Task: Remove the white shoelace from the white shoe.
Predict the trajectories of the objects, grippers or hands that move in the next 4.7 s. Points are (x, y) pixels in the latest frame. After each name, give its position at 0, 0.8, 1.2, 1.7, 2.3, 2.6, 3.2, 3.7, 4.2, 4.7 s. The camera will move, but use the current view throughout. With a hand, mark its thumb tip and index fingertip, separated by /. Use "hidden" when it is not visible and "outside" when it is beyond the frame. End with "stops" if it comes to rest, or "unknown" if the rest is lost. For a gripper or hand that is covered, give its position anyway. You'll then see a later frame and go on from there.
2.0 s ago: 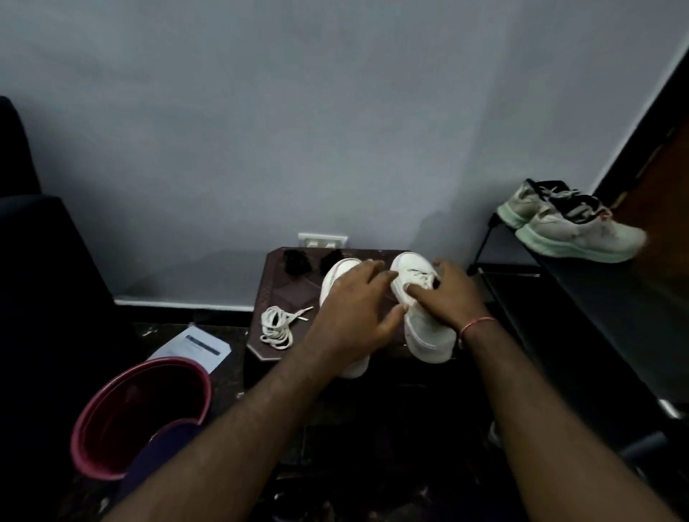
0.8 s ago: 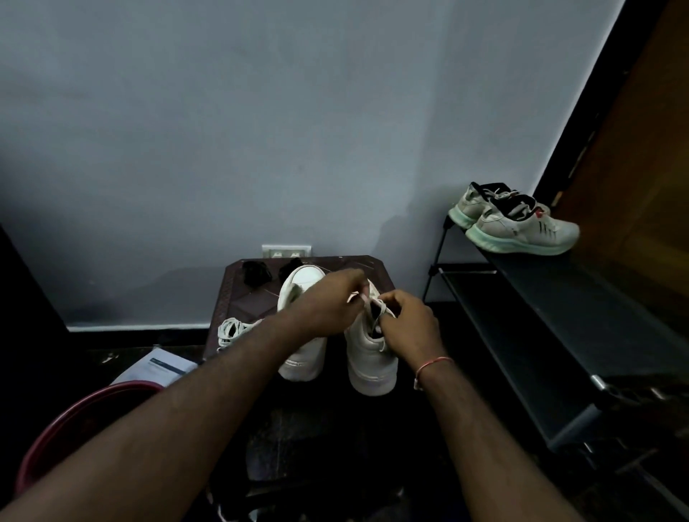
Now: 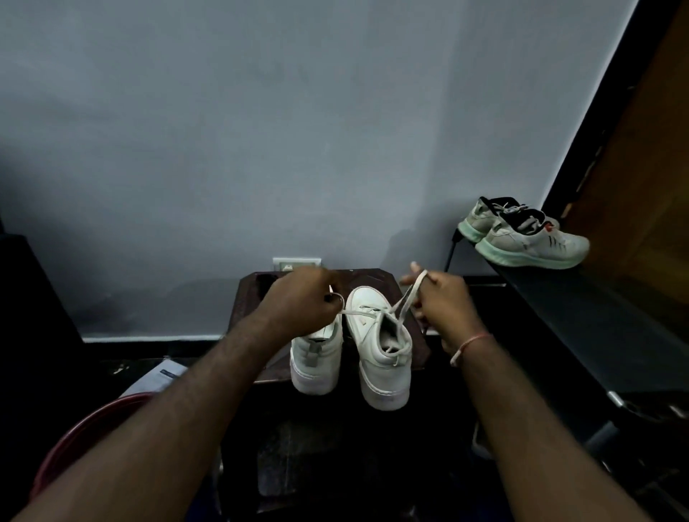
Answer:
white sneaker: (380, 348) (384, 349) (389, 354) (391, 358) stops
white shoelace: (388, 310) (386, 314) (393, 322) (394, 331) (402, 332) (399, 328) (404, 328) (392, 324) stops
left hand: (337, 295)/(341, 295) (383, 327)/(371, 312) (392, 330)/(384, 325) (382, 334)/(380, 316) (400, 335)/(393, 323) (383, 309)/(382, 312) (401, 316)/(398, 323) (390, 289)/(393, 296) (401, 276)/(401, 288) (400, 273)/(400, 281)
right hand: (412, 264)/(401, 283) (396, 322)/(393, 313) (399, 329)/(404, 319) (415, 334)/(421, 331) (405, 336)/(415, 332) (406, 334)/(414, 331) (404, 328)/(414, 333) stops

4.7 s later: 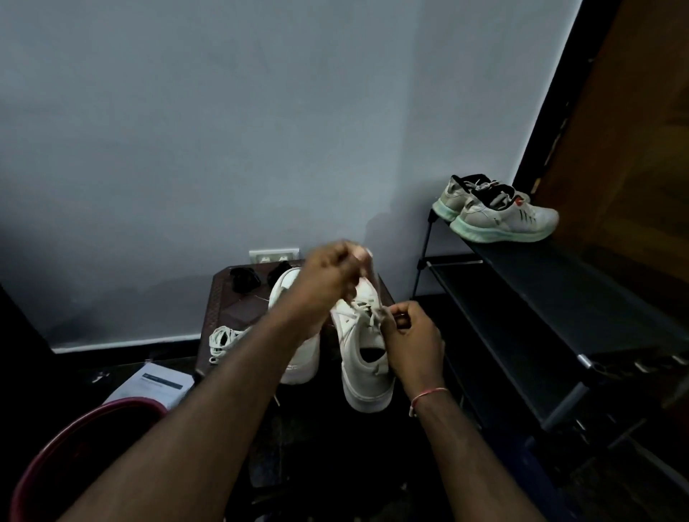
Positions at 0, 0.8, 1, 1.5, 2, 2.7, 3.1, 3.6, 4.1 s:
white shoelace: (365, 305) (357, 312) (358, 308) (371, 302) (341, 303) (358, 308) (360, 309) (357, 308) (346, 305)
left hand: (369, 255)/(369, 264) (366, 263)/(368, 273) (355, 254)/(356, 269) (364, 275)/(355, 285) (327, 227)/(317, 222) (350, 280)/(340, 280) (366, 308)/(358, 307) (353, 313)/(352, 314) (351, 315)/(349, 317)
right hand: (380, 309)/(387, 316) (378, 310)/(387, 316) (380, 312)/(386, 315) (380, 312)/(385, 315) (378, 312)/(382, 316) (377, 315)/(380, 318) (377, 313)/(384, 312) (383, 313)/(390, 305) (355, 311)/(359, 308)

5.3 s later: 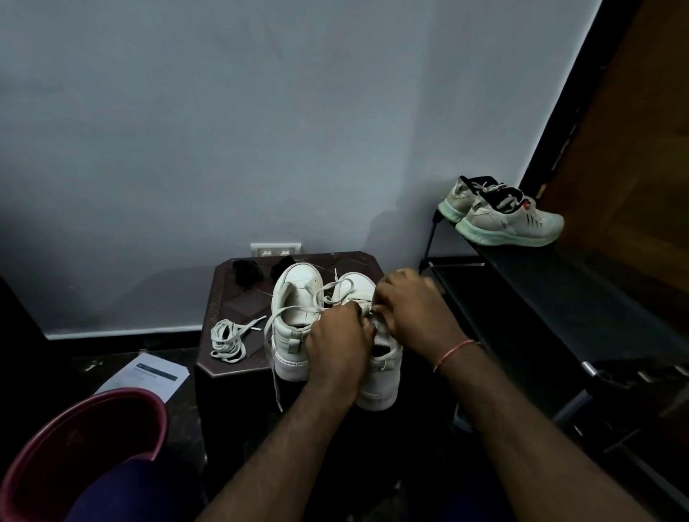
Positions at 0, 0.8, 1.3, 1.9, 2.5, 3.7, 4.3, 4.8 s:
white shoelace: (361, 303) (369, 302) (364, 309) (377, 300) (369, 310) (371, 315) (372, 309) (372, 306)
left hand: (367, 311)/(358, 316) (366, 310)/(357, 316) (369, 313)/(359, 318) (370, 313)/(358, 313) (369, 313)/(360, 308) (369, 323)/(360, 325) stops
right hand: (374, 307)/(373, 303) (393, 277)/(397, 282) (373, 311)/(372, 307) (399, 268)/(398, 272) (375, 309)/(373, 295) (380, 337)/(388, 329) (392, 318)/(388, 307) (383, 301)/(391, 267)

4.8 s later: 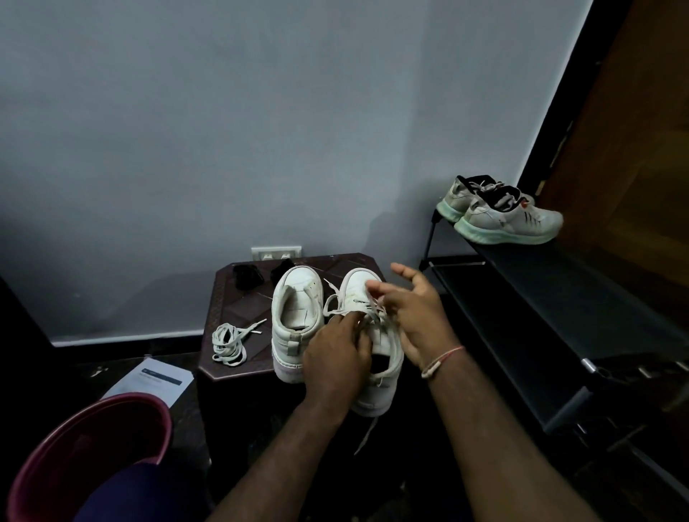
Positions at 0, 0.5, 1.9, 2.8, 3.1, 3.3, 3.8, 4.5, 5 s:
white shoelace: (370, 308) (370, 310) (375, 317) (375, 320) (375, 320) (378, 316) (381, 314) (384, 314) (386, 324)
left hand: (365, 328)/(363, 315) (362, 325)/(360, 317) (370, 336)/(359, 330) stops
right hand: (380, 302)/(388, 269) (389, 317)/(375, 304) (383, 310)/(387, 322) (379, 300)/(383, 315) (379, 314)/(388, 323) (406, 242)/(406, 264) (394, 271)/(393, 286) (411, 254)/(405, 273) (457, 257)/(448, 262)

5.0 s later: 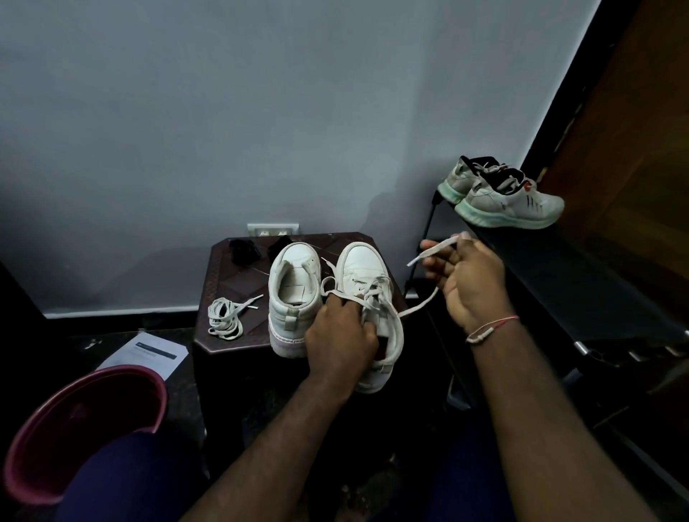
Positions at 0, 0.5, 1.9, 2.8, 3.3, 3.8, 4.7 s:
white shoelace: (384, 301) (376, 299) (412, 332) (384, 304) (384, 303) (382, 305) (372, 291)
left hand: (367, 316)/(357, 309) (367, 313)/(357, 306) (433, 270)/(433, 274) (370, 294)/(369, 307) (373, 284)/(367, 301) (375, 272)/(372, 292) (354, 218)/(365, 237)
right hand: (460, 236)/(450, 240) (403, 282)/(399, 288) (373, 290)/(376, 286) (388, 290)/(383, 293) stops

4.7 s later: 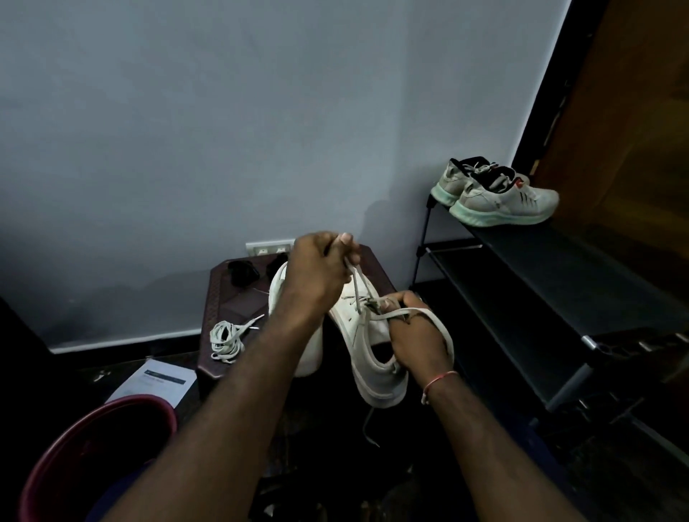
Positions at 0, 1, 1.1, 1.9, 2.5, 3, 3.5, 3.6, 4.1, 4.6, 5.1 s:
white shoelace: (369, 305) (369, 302) (369, 301) (353, 298) (370, 314) (369, 306) (396, 295) (408, 287) (373, 306) (374, 301) (338, 299)
left hand: (345, 234)/(358, 252) (363, 300)/(357, 318) (355, 299)/(350, 317) (316, 218)/(318, 233) (373, 325)/(362, 323) (364, 322)/(358, 301) (364, 322)/(365, 302) (364, 321)/(364, 298) (363, 311)/(357, 302) (368, 276)/(372, 280) (254, 238)/(244, 230)
right hand: (385, 298)/(383, 308) (390, 302)/(382, 308) (387, 302)/(383, 308) (385, 298)/(383, 307) (378, 318)/(380, 315) (382, 308)/(385, 309) (442, 237)/(443, 242) (491, 216)/(493, 222) (390, 301)/(395, 275) (385, 325)/(380, 299) (378, 311)/(381, 290)

